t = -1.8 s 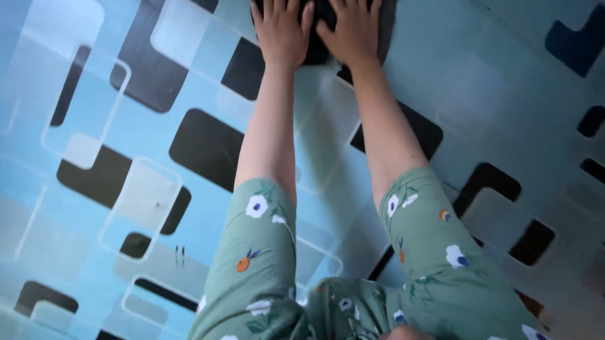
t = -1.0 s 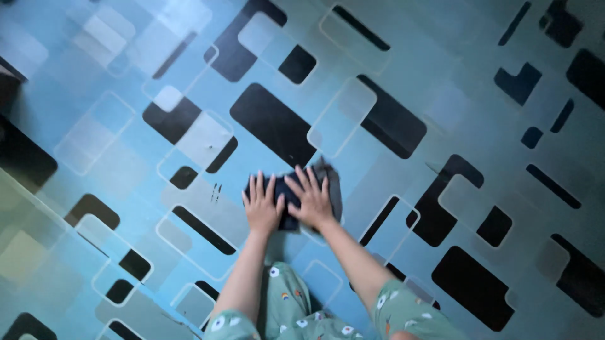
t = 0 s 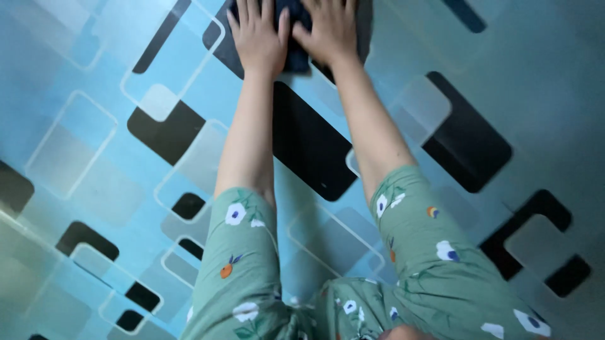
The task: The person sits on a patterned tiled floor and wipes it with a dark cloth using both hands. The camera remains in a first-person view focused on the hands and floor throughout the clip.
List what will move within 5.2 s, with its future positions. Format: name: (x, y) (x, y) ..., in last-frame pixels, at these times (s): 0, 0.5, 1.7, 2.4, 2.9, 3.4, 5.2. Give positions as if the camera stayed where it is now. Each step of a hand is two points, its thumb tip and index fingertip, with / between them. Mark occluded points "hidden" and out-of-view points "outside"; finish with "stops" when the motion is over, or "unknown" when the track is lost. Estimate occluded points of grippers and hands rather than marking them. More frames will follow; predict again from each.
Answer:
dark navy and grey cloth: (301, 26) (300, 244) (208, 46) (345, 282) (329, 120) (316, 45) (570, 123)
left hand: (287, 16)/outside (289, 243)/(276, 218) (193, 38)/(164, 19) (338, 282)/(326, 256) (313, 113)/(297, 89) (299, 30)/(280, 5) (578, 109)/(585, 76)
right hand: (298, 34)/outside (297, 255)/(288, 225) (198, 49)/(191, 19) (343, 290)/(342, 262) (314, 124)/(316, 88) (309, 39)/(312, 8) (575, 118)/outside

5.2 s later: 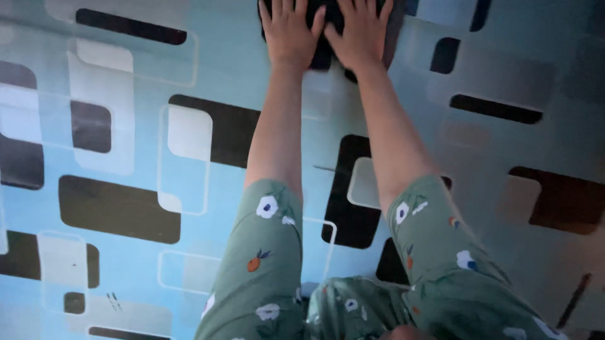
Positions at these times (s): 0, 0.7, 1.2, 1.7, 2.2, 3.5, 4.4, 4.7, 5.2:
dark navy and grey cloth: (329, 26) (368, 259) (430, 98) (410, 170) (392, 237) (490, 62) (458, 244) (509, 124) (514, 103)
left hand: (324, 9)/outside (362, 263)/(356, 236) (427, 92)/(425, 60) unknown
right hand: (329, 19)/outside (364, 267)/(368, 240) (423, 103)/(444, 70) unknown

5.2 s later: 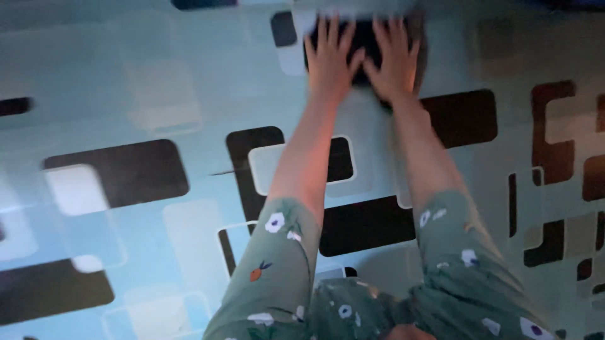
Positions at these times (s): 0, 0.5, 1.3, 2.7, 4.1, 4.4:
dark navy and grey cloth: (365, 55) (324, 242) (202, 123) (154, 316) (222, 315) outside
left hand: (363, 51)/(353, 22) (310, 257)/(297, 232) (192, 120)/(165, 103) (155, 319)/(128, 315) (216, 318)/(194, 310) outside
right hand: (364, 59)/(375, 22) (318, 247)/(310, 220) (199, 123)/(184, 96) (159, 331)/(127, 316) (229, 320)/(211, 306) outside

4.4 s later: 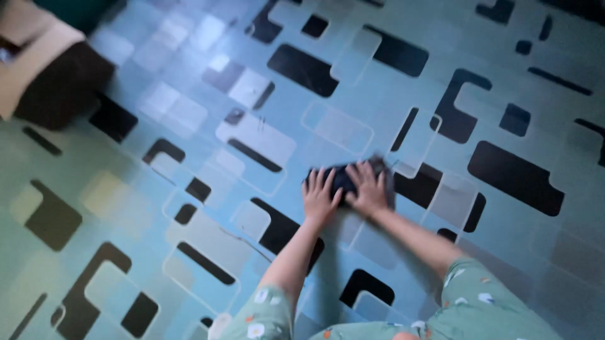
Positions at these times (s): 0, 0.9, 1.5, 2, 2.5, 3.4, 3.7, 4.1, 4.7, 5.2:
dark navy and grey cloth: (350, 185) (297, 120) (295, 126) (302, 223) (312, 168) (319, 177) (311, 243) (304, 196) (305, 107) (290, 176)
left hand: (340, 189)/(334, 169) (291, 111)/(284, 98) (292, 120)/(282, 108) (296, 218)/(291, 201) (309, 158)/(304, 142) (313, 179)/(310, 161) (306, 249)/(305, 225) (302, 194)/(300, 174) (302, 101)/(297, 87) (287, 175)/(280, 159)
right hand: (346, 195)/(346, 166) (297, 132)/(295, 104) (295, 138)/(293, 111) (297, 240)/(301, 209) (308, 174)/(314, 150) (313, 188)/(318, 161) (310, 261)/(312, 230) (301, 208)/(305, 179) (300, 111)/(305, 89) (290, 186)/(288, 160)

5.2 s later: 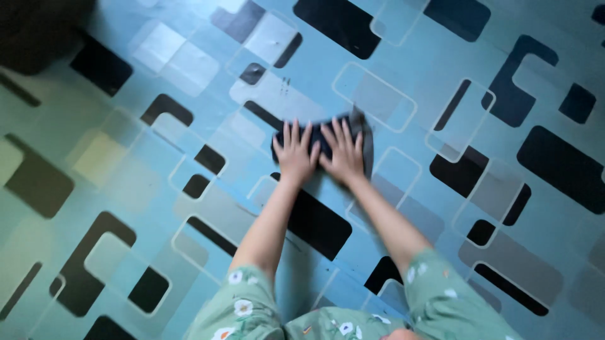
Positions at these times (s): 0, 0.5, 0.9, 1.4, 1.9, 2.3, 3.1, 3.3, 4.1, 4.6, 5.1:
dark navy and grey cloth: (322, 145) (303, 178) (269, 90) (273, 99) (324, 221) (278, 159) (256, 104) (296, 164) (354, 135) (365, 64) (369, 191)
left hand: (320, 144)/(312, 124) (299, 176)/(289, 155) (264, 84)/(250, 66) (268, 96)/(253, 78) (320, 227)/(310, 198) (275, 158)/(264, 136) (252, 102)/(242, 86) (293, 161)/(285, 138) (353, 127)/(346, 105) (365, 58)/(353, 36) (367, 194)/(359, 168)
right hand: (321, 156)/(321, 127) (301, 190)/(299, 158) (263, 93)/(263, 67) (269, 105)/(266, 77) (324, 236)/(320, 204) (278, 167)/(272, 137) (253, 111)/(251, 85) (294, 173)/(296, 145) (348, 135)/(358, 111) (362, 66)/(370, 41) (366, 204)/(373, 174)

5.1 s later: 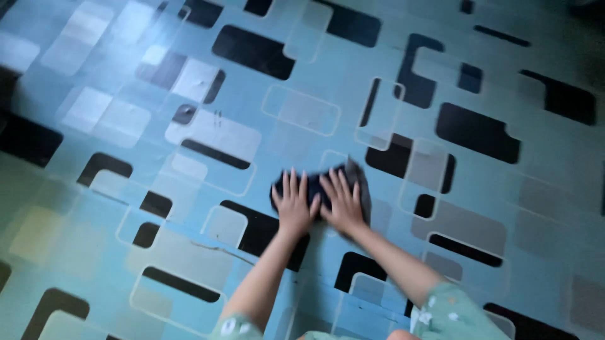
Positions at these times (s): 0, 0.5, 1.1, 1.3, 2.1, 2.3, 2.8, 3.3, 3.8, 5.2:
dark navy and grey cloth: (320, 194) (331, 183) (328, 84) (330, 89) (363, 222) (363, 171) (368, 86) (388, 183) (398, 184) (338, 216)
left hand: (319, 196)/(306, 174) (329, 186)/(319, 162) (326, 81)/(312, 67) (329, 86)/(317, 73) (364, 225)/(354, 198) (363, 171)/(356, 147) (371, 85)/(360, 68) (387, 185)/(381, 161) (400, 183)/(394, 158) (301, 221)/(292, 195)
right hand: (322, 206)/(320, 177) (328, 197)/(331, 167) (325, 91)/(326, 66) (328, 94)/(329, 70) (363, 236)/(362, 202) (361, 181)/(366, 151) (366, 93)/(373, 69) (387, 191)/(394, 163) (396, 194)/(406, 163) (331, 239)/(340, 203)

